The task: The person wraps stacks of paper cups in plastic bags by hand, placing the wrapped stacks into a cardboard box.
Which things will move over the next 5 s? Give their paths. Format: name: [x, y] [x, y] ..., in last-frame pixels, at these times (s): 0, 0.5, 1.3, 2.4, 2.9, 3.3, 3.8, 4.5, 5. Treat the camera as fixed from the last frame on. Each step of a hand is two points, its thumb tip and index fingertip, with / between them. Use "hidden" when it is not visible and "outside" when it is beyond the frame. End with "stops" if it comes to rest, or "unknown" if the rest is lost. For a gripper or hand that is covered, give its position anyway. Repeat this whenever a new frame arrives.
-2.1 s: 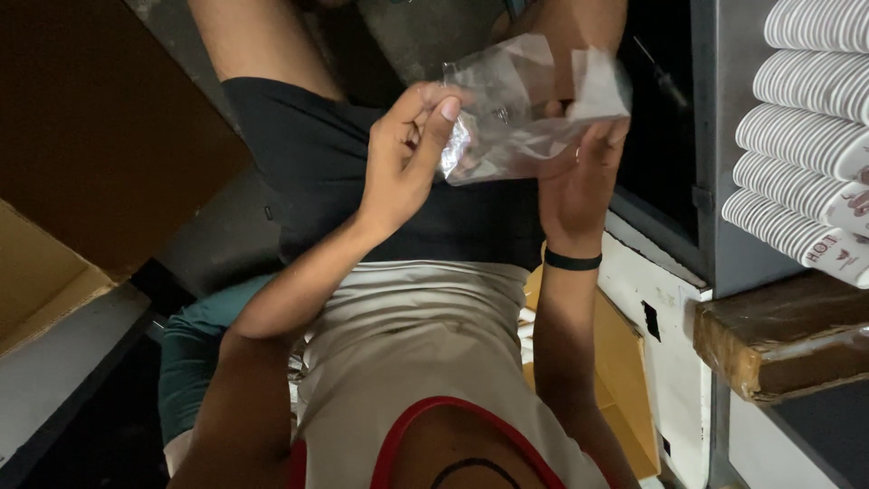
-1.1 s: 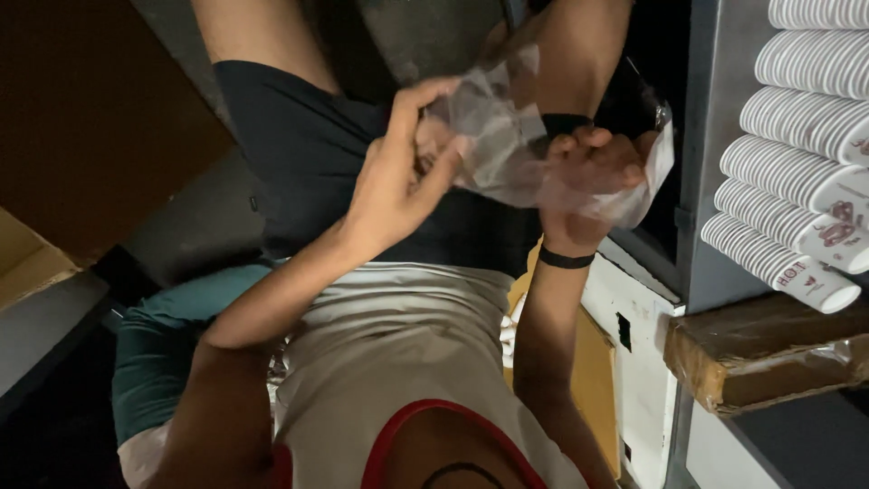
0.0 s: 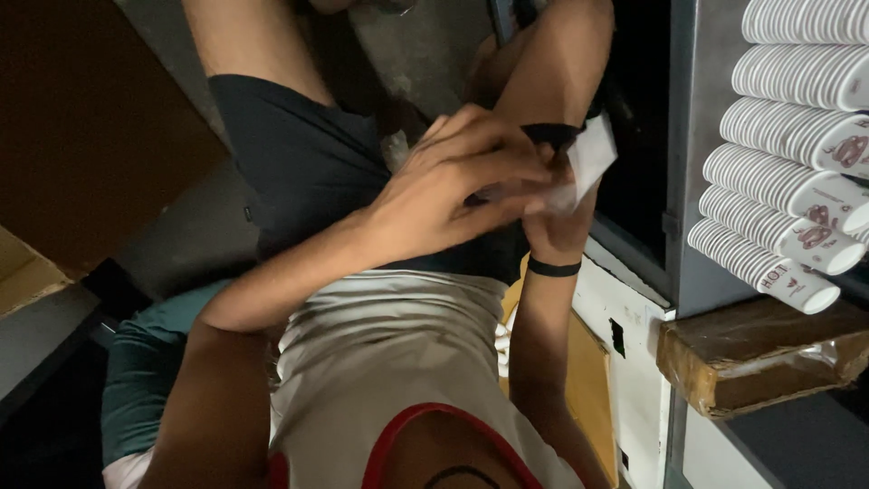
stack of white paper cups: [763, 266] [763, 266] [763, 266] [763, 266] [763, 266] [763, 266] [780, 279] [665, 355] [615, 376]
clear plastic bag: [570, 174] [539, 131] [574, 149] [516, 193] [451, 154] [577, 105] [769, 298] [663, 340] [615, 376]
left hand: [530, 208]/[541, 171] [486, 138]/[489, 139] [506, 199]/[518, 155] [501, 184]/[468, 183] [495, 205]/[485, 195] [553, 200]/[549, 206] [744, 307]/[796, 321] [680, 332]/[727, 301] [584, 301]/[603, 280]
right hand: [593, 166]/[566, 163] [567, 148]/[552, 147] [596, 177]/[598, 142] [449, 229]/[485, 167] [491, 212]/[486, 204] [554, 241]/[551, 231] [792, 318]/[828, 307] [656, 318]/[666, 304] [666, 290]/[743, 246]

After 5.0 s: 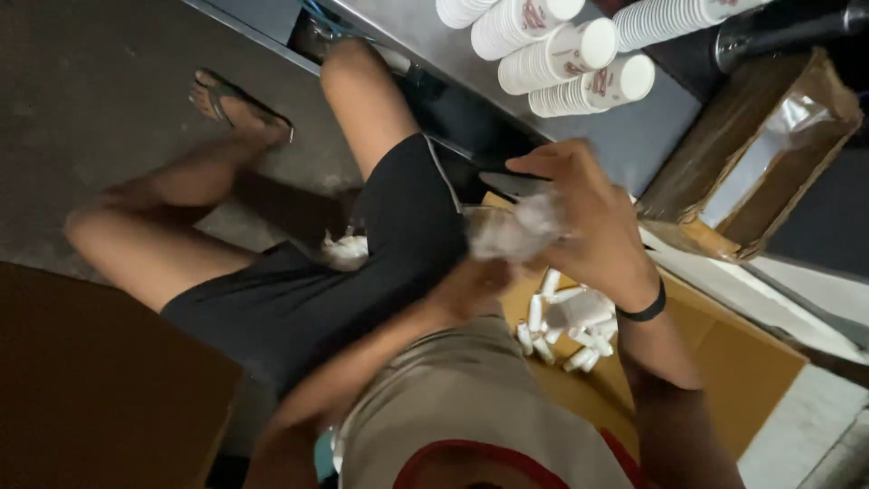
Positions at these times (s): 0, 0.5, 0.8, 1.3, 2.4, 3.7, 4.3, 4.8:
stack of white paper cups: [593, 87] [593, 87] [593, 87] [593, 87] [559, 249] hidden hidden hidden
clear plastic bag: [516, 228] [451, 226] [412, 257] [437, 220] [553, 258] hidden hidden hidden
clear plastic bag: hidden hidden hidden hidden hidden [450, 225] [352, 194] [445, 224]
left hand: [504, 270]/[510, 240] [420, 254]/[417, 230] [356, 249]/[355, 246] [419, 246]/[408, 244] [495, 230]/[499, 204] [434, 239]/[417, 242] [420, 271]/[393, 271] [438, 211]/[432, 216]
right hand: [517, 229]/[527, 156] [430, 257]/[455, 188] [436, 265]/[432, 234] [446, 280]/[448, 274] [479, 283]/[477, 270] [426, 257]/[446, 188] [440, 266]/[437, 250] [464, 237]/[449, 228]

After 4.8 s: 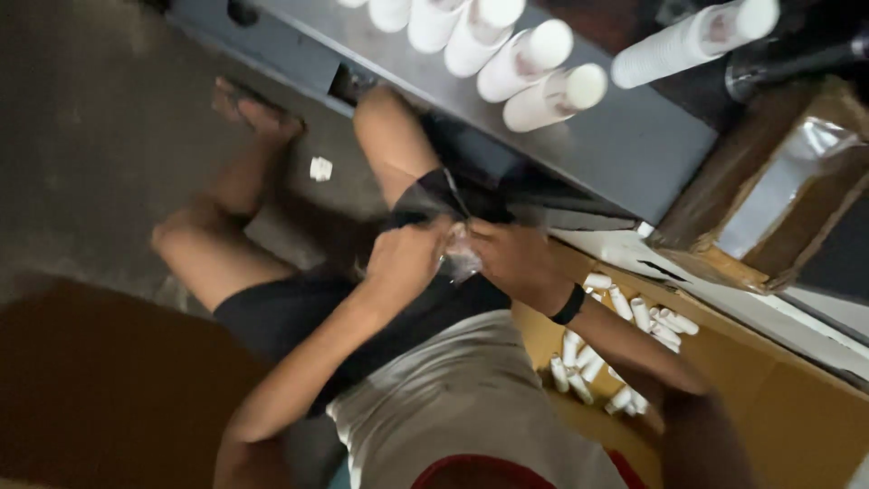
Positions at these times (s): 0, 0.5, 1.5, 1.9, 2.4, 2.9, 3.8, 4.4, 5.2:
stack of white paper cups: [555, 98] [551, 138] [457, 278] [576, 317] hidden hidden hidden hidden hidden
stack of white paper cups: [524, 61] [524, 61] [524, 61] [524, 61] [524, 61] [524, 61] [525, 93] [523, 87] [452, 240]
clear plastic bag: [459, 244] [554, 138] [459, 283] [576, 317] hidden hidden hidden hidden hidden
clear plastic bag: hidden hidden hidden hidden [451, 311] [415, 246] [486, 92] [517, 100] [460, 238]
left hand: [452, 232]/[447, 237] [495, 191]/[524, 164] [440, 236]/[434, 233] [472, 270]/[460, 243] [439, 287]/[427, 300] [429, 282]/[417, 274] [499, 145]/[520, 118] [513, 154]/[509, 106] [466, 255]/[458, 200]
right hand: [476, 257]/[462, 248] [571, 190]/[569, 150] [439, 260]/[454, 206] [555, 316]/[540, 278] [438, 330]/[446, 285] [442, 305]/[441, 281] [550, 126]/[564, 74] [547, 111]/[555, 90] [484, 224]/[485, 205]

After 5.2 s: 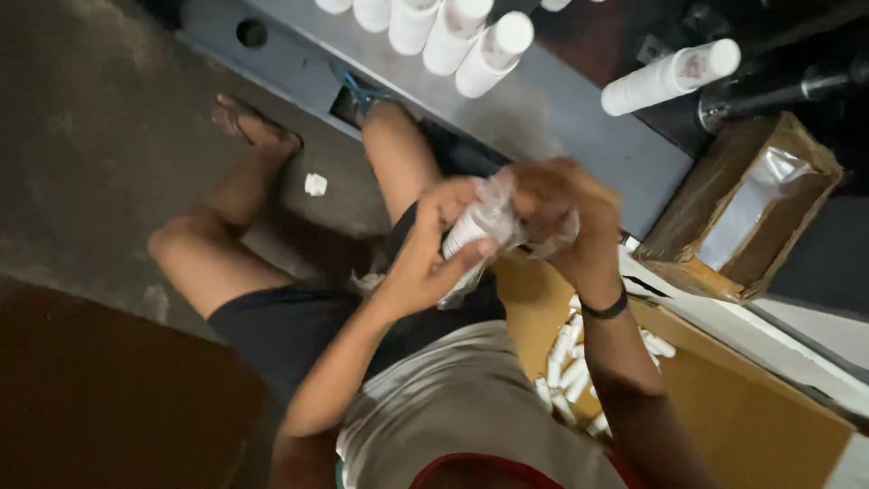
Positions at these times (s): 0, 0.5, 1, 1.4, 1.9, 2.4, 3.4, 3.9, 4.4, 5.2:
stack of white paper cups: [478, 231] [567, 340] hidden hidden hidden hidden hidden hidden hidden hidden
stack of white paper cups: [493, 54] [493, 54] [493, 54] [493, 54] [493, 54] [485, 105] [314, 188] hidden hidden hidden
stack of white paper cups: hidden hidden hidden hidden hidden hidden hidden hidden outside [503, 44]
clear plastic bag: [486, 228] [567, 340] hidden hidden hidden hidden hidden hidden hidden hidden
clear plastic bag: hidden [512, 243] [435, 217] [455, 218] [440, 231] [482, 79] [317, 192] hidden hidden hidden
left hand: [488, 247]/[480, 197] [465, 247]/[481, 245] [393, 234]/[400, 239] [431, 250]/[422, 246] [449, 227]/[437, 224] [443, 168]/[475, 135] [326, 186]/[336, 183] [507, 352]/[529, 279] [417, 271]/[389, 172] [482, 99]/[445, 59]
right hand: [504, 219]/[508, 200] [499, 258]/[505, 191] [487, 216]/[492, 196] [469, 245]/[471, 241] [456, 241]/[462, 241] [494, 130]/[504, 109] outside unknown

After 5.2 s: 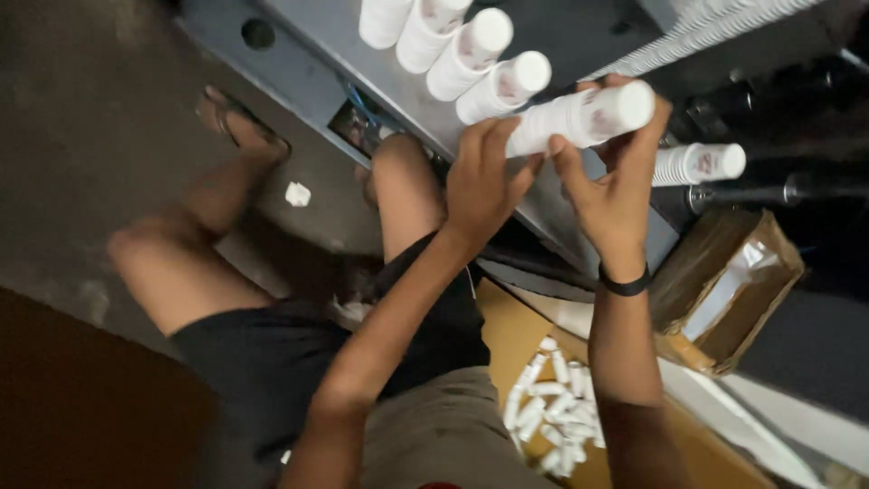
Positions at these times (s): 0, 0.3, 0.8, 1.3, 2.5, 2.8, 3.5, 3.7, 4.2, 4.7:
stack of white paper cups: [690, 164] [690, 164] [690, 164] [650, 175] hidden hidden hidden hidden hidden hidden
stack of white paper cups: [577, 120] [598, 120] [684, 190] [761, 126] outside outside outside outside hidden hidden
long stack of white paper cups: [665, 54] [665, 54] [665, 54] [665, 54] [665, 54] [665, 54] [665, 54] [665, 54] [767, 76] [705, 175]
left hand: [537, 161]/[512, 119] [533, 157]/[510, 117] [510, 172]/[496, 148] [512, 172]/[505, 165] [554, 188]/[545, 181] [587, 202]/[574, 177] [583, 203]/[571, 199] [583, 206]/[569, 204] [588, 209]/[572, 192] [561, 186]/[536, 154]
right hand: [548, 149]/[603, 99] [561, 144]/[625, 93] [646, 176]/[708, 165] [677, 160]/[735, 145] [793, 19]/outside [833, 45]/outside [827, 42]/outside [807, 32]/outside [795, 81]/outside [635, 183]/[658, 140]

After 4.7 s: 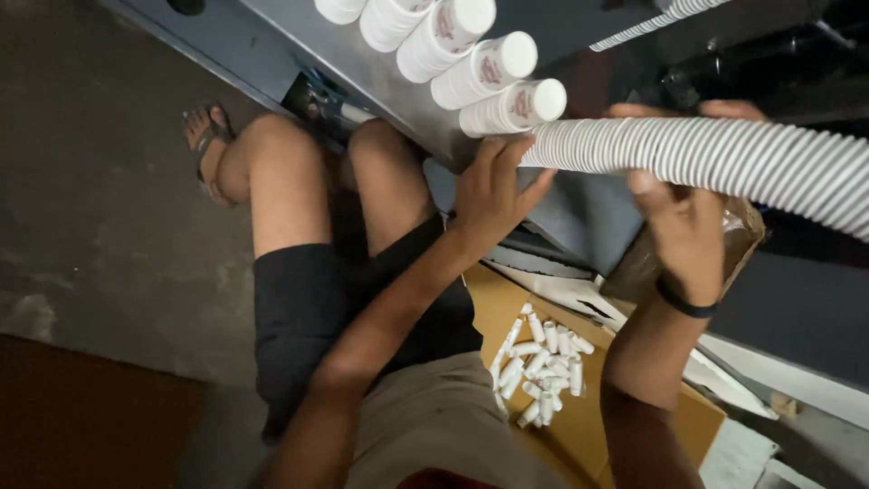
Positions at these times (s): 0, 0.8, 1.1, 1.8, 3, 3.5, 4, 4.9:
long stack of white paper cups: [699, 153] [719, 187] [748, 194] [700, 216] [651, 131] [651, 131] [651, 131] hidden
clear plastic bag: hidden hidden hidden hidden hidden [724, 262] [735, 268] [492, 304]
left hand: [550, 167]/[525, 136] [564, 198]/[551, 166] [570, 201]/[553, 171] [577, 223]/[575, 190] [563, 225]/[556, 201] [566, 234]/[567, 212] [581, 258]/[582, 241] [465, 313]/[471, 309]
right hand: [634, 169]/[657, 121] [611, 198]/[622, 165] [650, 203]/[683, 159] [630, 234]/[664, 195] [711, 204]/[744, 189] [712, 275]/[724, 270] [723, 288]/[744, 279] [495, 331]/[511, 286]

